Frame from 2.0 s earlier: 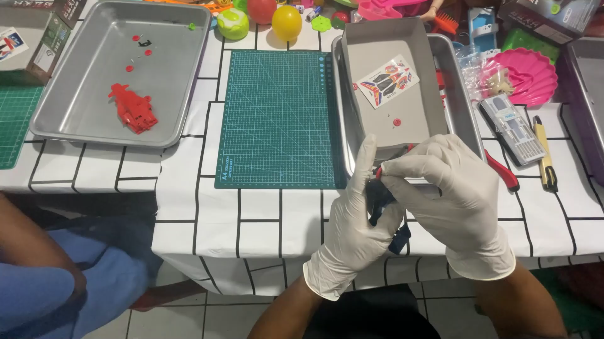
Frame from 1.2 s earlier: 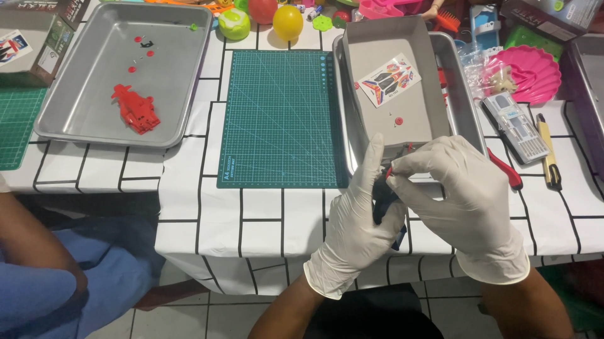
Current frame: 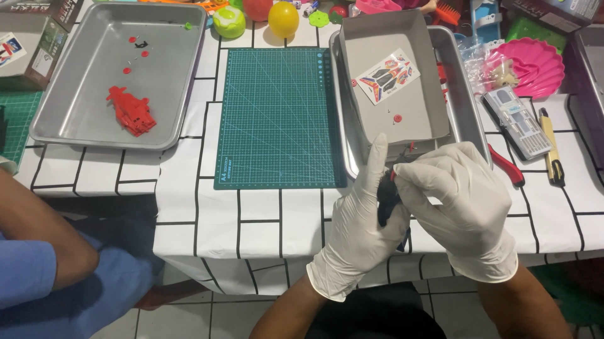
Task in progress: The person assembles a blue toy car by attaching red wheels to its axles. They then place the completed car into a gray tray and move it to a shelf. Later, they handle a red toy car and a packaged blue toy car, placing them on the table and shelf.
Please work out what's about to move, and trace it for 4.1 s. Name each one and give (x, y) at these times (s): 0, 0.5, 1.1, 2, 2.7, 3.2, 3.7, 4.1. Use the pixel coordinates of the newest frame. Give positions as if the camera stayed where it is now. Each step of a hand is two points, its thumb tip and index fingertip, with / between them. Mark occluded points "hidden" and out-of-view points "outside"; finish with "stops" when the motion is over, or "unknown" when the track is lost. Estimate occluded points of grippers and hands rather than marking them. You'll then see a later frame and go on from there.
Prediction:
blue toy car: (389, 200) (390, 198) (392, 198) (383, 214) (401, 245) stops
left hand: (400, 203)/(379, 140) (403, 202)/(379, 140) (404, 202)/(380, 140) (386, 212)/(381, 154) (402, 256)/(409, 169) (401, 255)/(412, 173) (405, 256)/(412, 175) (398, 254)/(409, 171)
right hand: (407, 154)/(404, 168) (402, 164)/(406, 168) (408, 160)/(407, 165) (445, 137)/(454, 141) (417, 174)/(418, 174) (416, 178)/(414, 176) stops

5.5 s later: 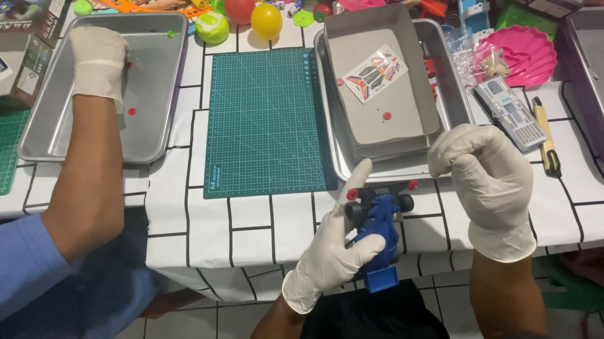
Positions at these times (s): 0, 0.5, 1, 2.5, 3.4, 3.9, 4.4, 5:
blue toy car: (379, 234) (393, 240) (388, 245) (401, 255) (391, 255) (388, 246) (388, 245) (385, 240)
left hand: (380, 238)/(364, 162) (392, 247)/(372, 155) (389, 250)/(384, 165) (398, 264)/(402, 174) (387, 262)/(387, 167) (392, 253)/(379, 159) (392, 256)/(386, 169) (393, 246)/(385, 172)
right hand: (454, 156)/(450, 159) (407, 182)/(407, 182) (436, 164)/(438, 168) (407, 174)/(409, 177) (416, 164)/(418, 165) (400, 200)/(406, 201) (400, 209)/(403, 207) (399, 204)/(406, 201)

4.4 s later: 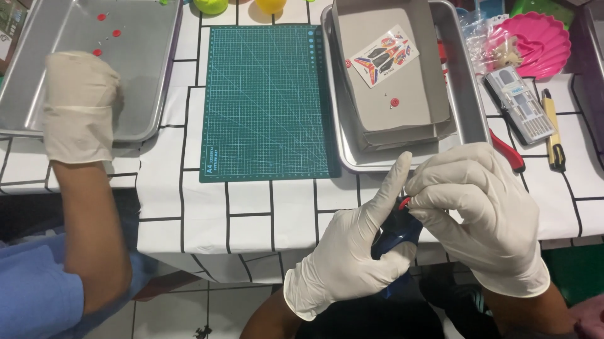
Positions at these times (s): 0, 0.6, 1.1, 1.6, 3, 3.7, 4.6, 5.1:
blue toy car: (398, 235) (397, 230) (404, 221) (410, 221) (418, 222) (425, 205) (419, 205) (416, 206)
left hand: (401, 247)/(402, 156) (402, 237)/(402, 159) (410, 229)/(409, 152) (413, 227)/(414, 154) (431, 233)/(422, 158) (424, 217)/(432, 146) (418, 213)/(424, 144) (418, 216)/(423, 149)
right hand: (416, 199)/(420, 197) (415, 194)/(422, 191) (424, 192)/(429, 184) (433, 189)/(438, 189) (446, 193)/(447, 197) (458, 167)/(451, 182) (456, 184)/(446, 176) (441, 174)/(444, 184)

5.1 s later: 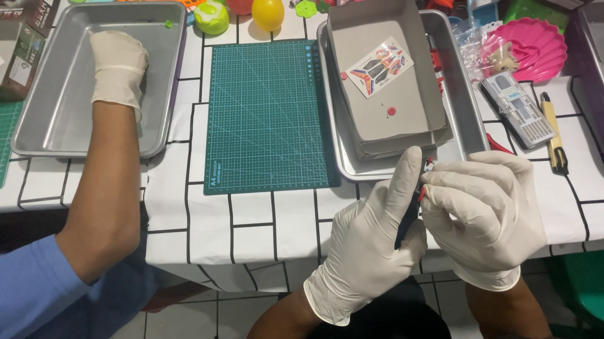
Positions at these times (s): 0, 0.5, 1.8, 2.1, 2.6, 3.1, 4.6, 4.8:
blue toy car: (410, 216) (410, 217) (406, 220) (380, 198) (290, 131) (321, 86) (314, 88) (314, 88)
small red roller wheel: (392, 111) (392, 111) (392, 111) (392, 111) (392, 108) (391, 102) (376, 108) (369, 116)
left hand: (414, 224)/(412, 160) (412, 222)/(413, 165) (416, 222)/(409, 170) (384, 208)/(345, 133) (284, 122)/(290, 108) (329, 89)/(324, 73) (316, 88)/(311, 76) (317, 88)/(312, 78)
right hand: (430, 184)/(433, 194) (428, 197)/(437, 194) (426, 197)/(433, 196) (469, 198)/(495, 167) (403, 111)/(396, 115) (392, 110)/(404, 109) (381, 107)/(390, 100) (371, 115)/(380, 108)

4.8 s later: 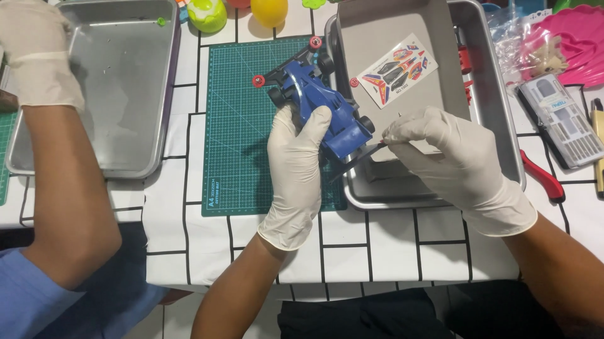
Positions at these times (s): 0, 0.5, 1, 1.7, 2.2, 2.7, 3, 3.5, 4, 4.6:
small red roller wheel: (384, 142) (380, 142) (379, 146) (373, 150) (382, 150) (381, 146) (380, 141) (375, 133) (372, 137) (368, 139)
left hand: (324, 109)/(318, 94) (323, 108)/(316, 90) (322, 107)/(315, 91) (320, 108)/(315, 92) (322, 109)/(315, 91) (318, 107)/(311, 86) (316, 106)/(313, 90) (333, 107)/(290, 81) (333, 109)/(292, 85) (319, 109)/(318, 91)
right hand: (387, 138)/(398, 135) (386, 139)/(393, 141) (384, 148)/(387, 149) (380, 149)/(380, 150) (377, 154)/(384, 129) (399, 136)/(405, 109) (407, 121)/(408, 108) (403, 117)/(401, 103) (399, 119)/(392, 110) (406, 105)/(395, 107)

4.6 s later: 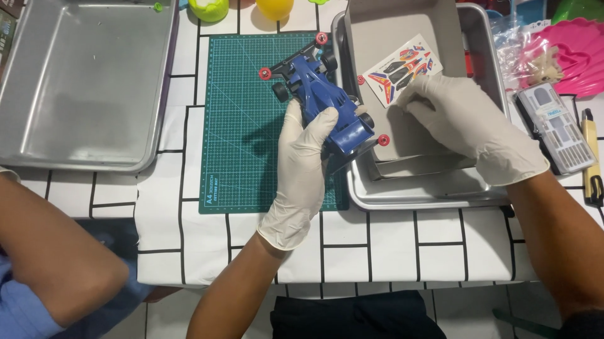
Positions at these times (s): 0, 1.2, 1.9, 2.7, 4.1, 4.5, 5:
left hand: (333, 108)/(330, 89) (329, 106)/(325, 84) (337, 121)/(324, 88) (347, 124)/(335, 89) stops
right hand: (413, 107)/(402, 108) (413, 115)/(398, 110) (412, 120)/(427, 97) (401, 141)/(415, 124) (394, 130)/(403, 127) (395, 127)/(399, 129) (401, 124)/(398, 131)

